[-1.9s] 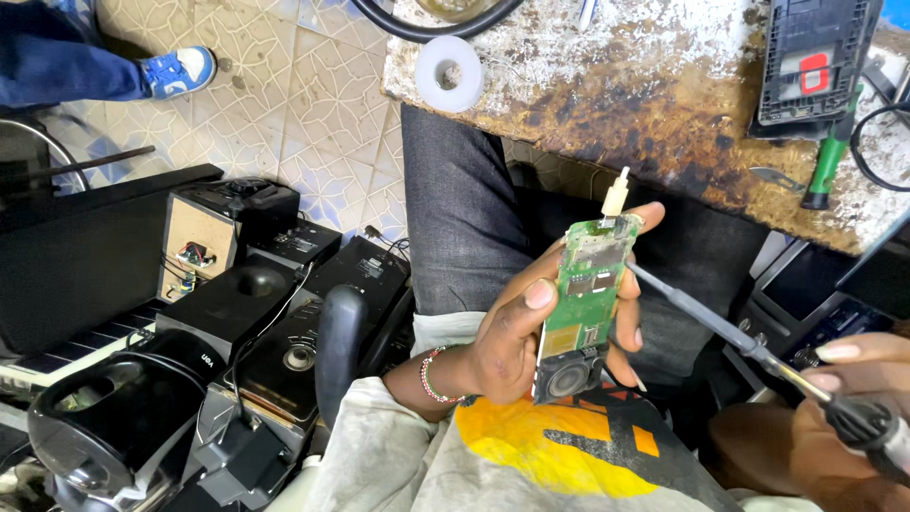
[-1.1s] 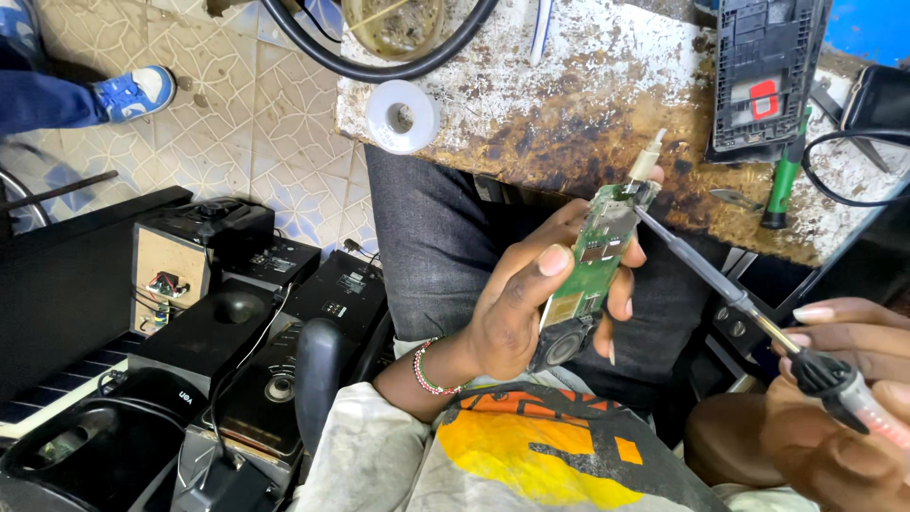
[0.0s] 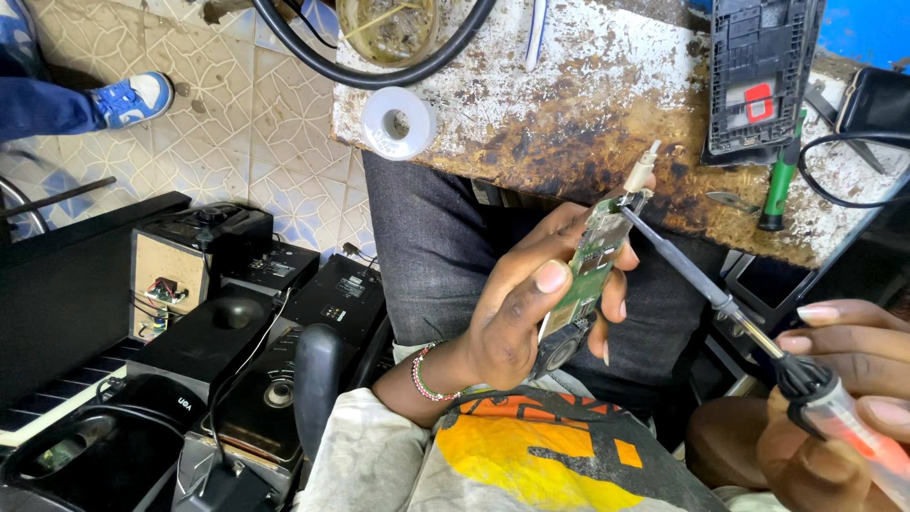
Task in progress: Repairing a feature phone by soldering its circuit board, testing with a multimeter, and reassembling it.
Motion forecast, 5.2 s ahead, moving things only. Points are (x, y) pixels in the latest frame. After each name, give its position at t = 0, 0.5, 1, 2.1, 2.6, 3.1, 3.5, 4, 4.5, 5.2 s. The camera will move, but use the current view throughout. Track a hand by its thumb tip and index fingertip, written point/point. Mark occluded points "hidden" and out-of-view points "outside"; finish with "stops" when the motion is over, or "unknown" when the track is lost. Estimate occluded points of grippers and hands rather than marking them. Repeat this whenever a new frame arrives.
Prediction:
green phone circuit board: (586, 283) (586, 286) (587, 288) (587, 294) (586, 294) (587, 298) (588, 301) (593, 303) stops
soldering iron: (768, 346) (768, 348) (771, 353) (781, 365) (778, 365) (779, 367) (784, 376) (778, 383) (783, 387) (788, 393)
cream USB plug adapter: (641, 171) (643, 175) (646, 179) (646, 185) (646, 187) (647, 190) (656, 201) (663, 199) (665, 203) (668, 207)
left hand: (561, 271)/(631, 269) (561, 272)/(639, 253) (560, 273)/(632, 275) (553, 279)/(634, 282) (553, 284)/(638, 283) (556, 289)/(638, 290) (559, 297)/(639, 294) (564, 289)/(644, 299) (562, 292)/(647, 301) (566, 296)/(648, 305)
right hand: (858, 471)/(858, 401) (851, 473)/(831, 403) (852, 477)/(860, 408) (867, 479)/(846, 425) (856, 483)/(853, 421) (868, 489)/(841, 425) (886, 494)/(854, 430) (835, 484)/(854, 444) (876, 503)/(864, 445) (864, 463)/(851, 436)

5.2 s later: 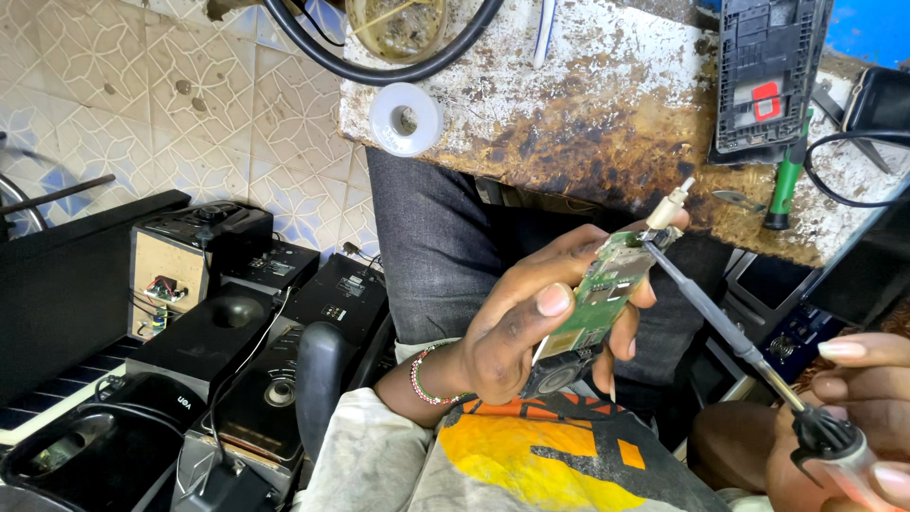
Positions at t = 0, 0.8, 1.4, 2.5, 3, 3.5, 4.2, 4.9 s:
green phone circuit board: (594, 307) (594, 312) (596, 315) (605, 321) stops
soldering iron: (785, 393) (792, 396) (799, 400) (802, 414) stops
cream USB plug adapter: (668, 208) (671, 214) (673, 216) (683, 223) stops
left hand: (567, 295)/(647, 304) (561, 299)/(643, 318) (564, 300)/(650, 315) (571, 304)/(655, 322) stops
right hand: (860, 462)/(847, 435) (882, 507)/(836, 440) (865, 477)/(867, 439) (849, 413)/(848, 432) (854, 400)/(831, 426) (839, 407)/(877, 437) (849, 415)/(834, 420) (842, 403)/(827, 420)

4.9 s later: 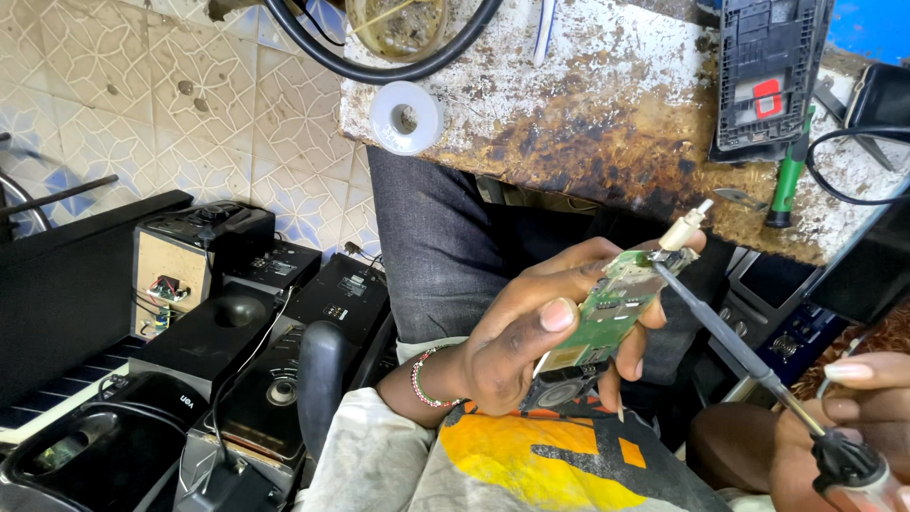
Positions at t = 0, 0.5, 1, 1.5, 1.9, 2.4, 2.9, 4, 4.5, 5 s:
left hand: (569, 309)/(652, 324) (566, 310)/(652, 326) (566, 313)/(648, 333) (563, 300)/(654, 338) (567, 317)/(655, 332) (568, 323)/(657, 331) (569, 326)/(655, 330) stops
right hand: (841, 405)/(826, 422) (838, 432)/(825, 422) (871, 485)/(830, 451) (853, 410)/(849, 427) (857, 416)/(885, 457) (847, 398)/(832, 416) (858, 409)/(840, 430) (854, 414)/(834, 430) (845, 421)/(875, 453) (849, 422)/(888, 468)

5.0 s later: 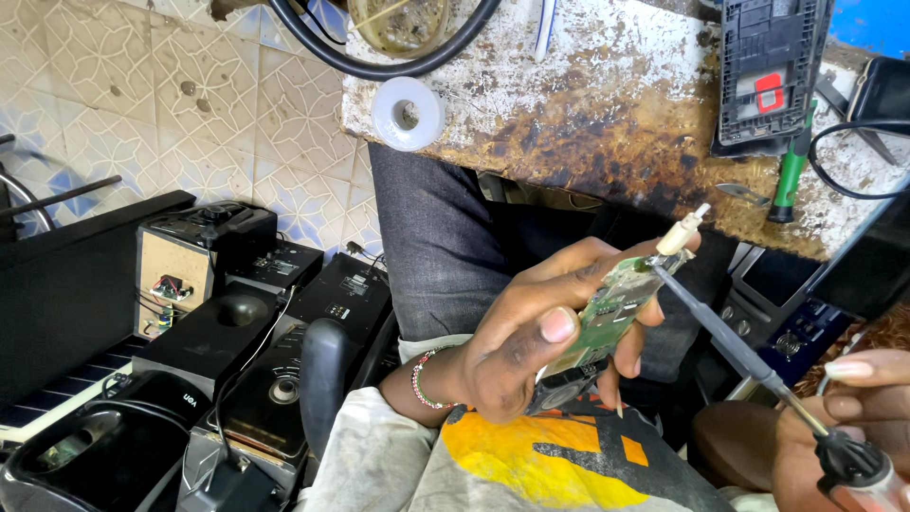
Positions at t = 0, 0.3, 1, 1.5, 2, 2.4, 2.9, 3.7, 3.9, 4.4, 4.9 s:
green phone circuit board: (601, 329) (602, 330) (603, 328) (596, 337) (595, 350) (595, 349) (595, 346) (597, 353) stops
soldering iron: (808, 418) (808, 418) (820, 419) (879, 399) (797, 385) (781, 376) (781, 377) (784, 385) stops
cream USB plug adapter: (681, 232) (681, 233) (677, 227) (635, 196) (640, 217) (634, 216) (637, 218) (650, 225) (651, 227) (654, 229) (658, 230)
left hand: (565, 319)/(657, 317) (565, 320)/(654, 322) (567, 318)/(653, 321) (562, 318)/(663, 285) (560, 349)/(653, 316) (560, 352)/(645, 320) (560, 351)/(648, 321) (560, 354)/(655, 326) stops
right hand: (849, 415)/(888, 459) (847, 409)/(860, 452) (855, 402)/(858, 442) (867, 489)/(804, 434) outside/(857, 434) outside/(841, 414) (868, 493)/(852, 418) (876, 507)/(867, 429) (804, 437)/(809, 432) (844, 485)/(813, 418) outside/(795, 425)

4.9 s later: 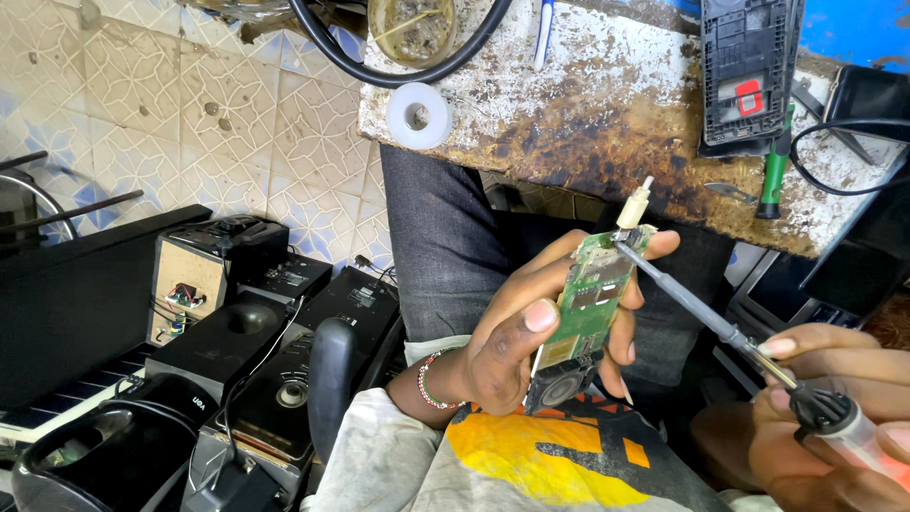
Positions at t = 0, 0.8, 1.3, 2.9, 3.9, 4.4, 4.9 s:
green phone circuit board: (586, 319) (583, 319) (584, 319) (571, 322) (556, 304) (570, 280) (554, 160)
cream USB plug adapter: (636, 206) (637, 207) (636, 208) (619, 227) (608, 212) (666, 245) (618, 242)
left hand: (553, 307)/(642, 298) (551, 305)/(630, 313) (552, 301)/(629, 315) (566, 322)/(644, 296) (532, 316)/(613, 300) (491, 272)/(599, 259) (609, 250)/(590, 201)
right hand: (859, 494)/(784, 411) (858, 464)/(793, 406) (855, 465)/(814, 417) unknown

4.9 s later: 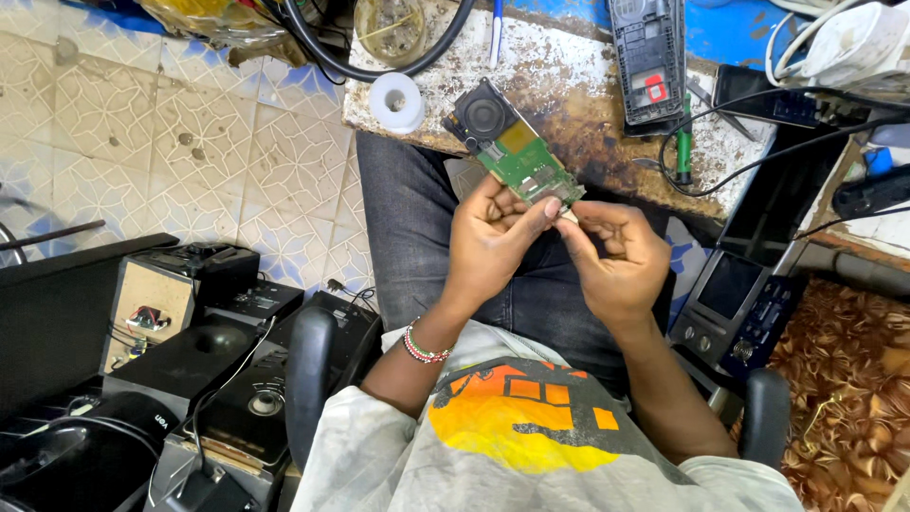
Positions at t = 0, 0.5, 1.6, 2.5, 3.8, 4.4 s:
green phone circuit board: (513, 148) (483, 141) (551, 124) stops
cream USB plug adapter: (570, 216) (585, 213) (601, 108) stops
black charging cable: hidden hidden outside outside (629, 320) (587, 257)
left hand: (560, 205)/(543, 170) (528, 189)/(512, 169) (558, 162)/(557, 193) (555, 237)/(556, 236) (640, 341)/(636, 364) (571, 280)/(579, 263)
right hand: (564, 223)/(584, 204) (574, 203)/(585, 199) outside outside (756, 333)/(761, 312) (592, 235)/(569, 237)

